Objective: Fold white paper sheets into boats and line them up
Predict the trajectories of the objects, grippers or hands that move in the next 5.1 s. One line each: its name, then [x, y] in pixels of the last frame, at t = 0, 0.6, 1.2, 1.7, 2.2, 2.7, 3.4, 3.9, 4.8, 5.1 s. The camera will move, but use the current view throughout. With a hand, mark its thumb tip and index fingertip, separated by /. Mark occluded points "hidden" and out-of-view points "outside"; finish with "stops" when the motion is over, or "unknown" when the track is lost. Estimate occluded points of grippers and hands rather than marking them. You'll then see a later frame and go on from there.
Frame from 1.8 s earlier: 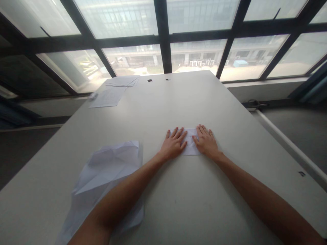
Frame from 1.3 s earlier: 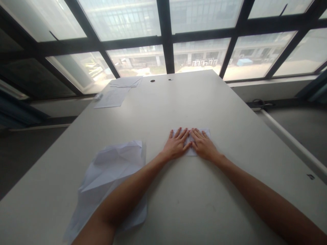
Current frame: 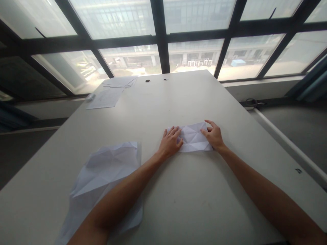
white folded paper sheet: [191, 138] [180, 138] [183, 139] [185, 142] [186, 144] [185, 141] [185, 141] [187, 142] [186, 139] [186, 138]
left hand: [182, 140]/[182, 130] [170, 130]/[168, 119] [184, 142]/[183, 130] [186, 144]/[186, 132] [187, 145]/[190, 134] [184, 142]/[183, 130] [185, 144]/[183, 130] [186, 145]/[185, 132] [182, 140]/[182, 131] [186, 142]/[182, 130]
right hand: [201, 129]/[204, 121] [188, 138]/[182, 136] [191, 139]/[183, 133] [188, 138]/[186, 130] [189, 138]/[188, 129] [187, 145]/[184, 134] [189, 144]/[184, 134] [192, 137]/[189, 128] [196, 140]/[188, 133] [195, 139]/[189, 135]

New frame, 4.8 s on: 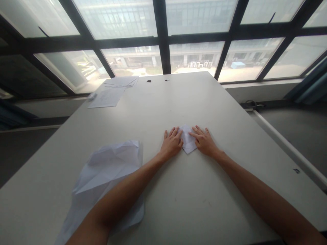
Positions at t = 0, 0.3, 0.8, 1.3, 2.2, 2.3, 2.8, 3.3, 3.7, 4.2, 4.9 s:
white folded paper sheet: [187, 139] [187, 138] [187, 137] [187, 143] [186, 145] [186, 145] [189, 143] [189, 142] [189, 147] [188, 144] [189, 141]
right hand: [197, 140]/[188, 132] [195, 139]/[189, 135] [197, 131]/[191, 131] [186, 142]/[185, 131] [187, 141]/[185, 130] [186, 142]/[185, 131] [191, 138]/[190, 129] [189, 140]/[187, 140] [183, 143]/[188, 144] [193, 134]/[194, 138] [199, 134]/[200, 132]

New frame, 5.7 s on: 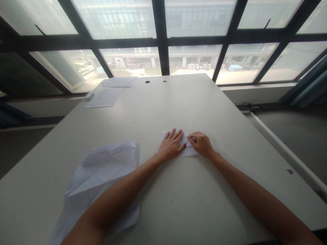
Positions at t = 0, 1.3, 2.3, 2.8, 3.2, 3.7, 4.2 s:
white folded paper sheet: [187, 144] [181, 141] [186, 141] [187, 145] [188, 147] [185, 141] [185, 138]
left hand: [186, 144]/[184, 132] [176, 136]/[174, 129] [185, 144]/[188, 139] [186, 145]/[190, 138] [185, 147]/[191, 141] [188, 149]/[188, 134] [187, 149]/[187, 140]
right hand: [188, 138]/[186, 138] [189, 142]/[185, 135] [189, 141]/[186, 136] [199, 127]/[191, 128] [203, 124]/[192, 124] [190, 141]/[185, 139] [189, 148]/[185, 140]

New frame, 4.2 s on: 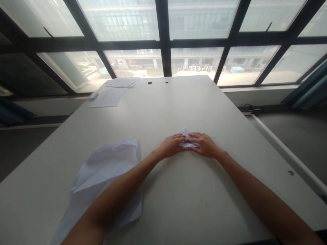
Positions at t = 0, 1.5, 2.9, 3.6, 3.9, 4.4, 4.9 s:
left hand: [188, 149]/[188, 140] [188, 148]/[190, 134] [180, 138]/[176, 129] [178, 138]/[178, 130] [179, 134]/[181, 132] [180, 135]/[179, 132] [183, 138]/[186, 131]
right hand: [190, 148]/[186, 140] [182, 145]/[182, 132] [190, 140]/[190, 132] [193, 138]/[192, 129] [196, 134]/[195, 128] [194, 135]/[192, 133] [196, 134]/[195, 132]

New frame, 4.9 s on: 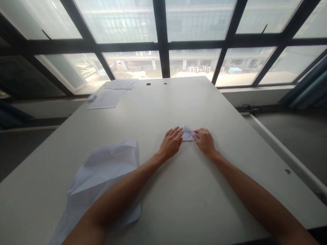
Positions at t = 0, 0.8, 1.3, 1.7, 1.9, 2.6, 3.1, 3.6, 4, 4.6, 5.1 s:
white folded paper sheet: [187, 134] [186, 134] [185, 133] [184, 133] [184, 133] [190, 130] [197, 129] stops
left hand: [181, 138]/[185, 131] [186, 146]/[183, 133] [180, 139]/[178, 131] [176, 138]/[176, 128] [177, 138]/[176, 126] [183, 137]/[180, 128] [181, 134]/[180, 135] [181, 135]/[180, 137] [183, 136]/[181, 138] [182, 136]/[181, 137] [182, 139]/[184, 130]
right hand: [195, 135]/[194, 132] [188, 141]/[191, 131] [194, 138]/[195, 130] [194, 138]/[194, 133] [194, 138]/[194, 133] [187, 140]/[187, 138] [191, 134]/[194, 132] stops

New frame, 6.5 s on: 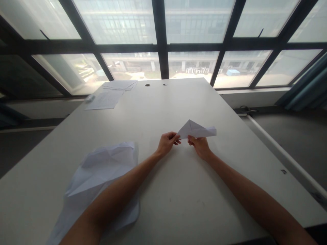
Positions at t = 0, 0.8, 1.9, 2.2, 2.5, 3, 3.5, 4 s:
white folded paper sheet: [193, 129] [192, 132] [193, 132] [193, 131] [193, 131] [191, 138] stops
left hand: [181, 135]/[181, 137] [180, 135]/[179, 138] [181, 136]/[179, 139] [180, 136]/[179, 139] [180, 135]/[180, 137] [177, 140]/[181, 135] [178, 141]/[180, 137] [181, 143]/[183, 144]
right hand: [188, 136]/[190, 136] [208, 138]/[208, 133] [212, 132]/[214, 130] [212, 132]/[212, 131] [208, 133]/[208, 135] [206, 139]/[205, 136] [205, 140]/[204, 140] [203, 141]/[203, 144]

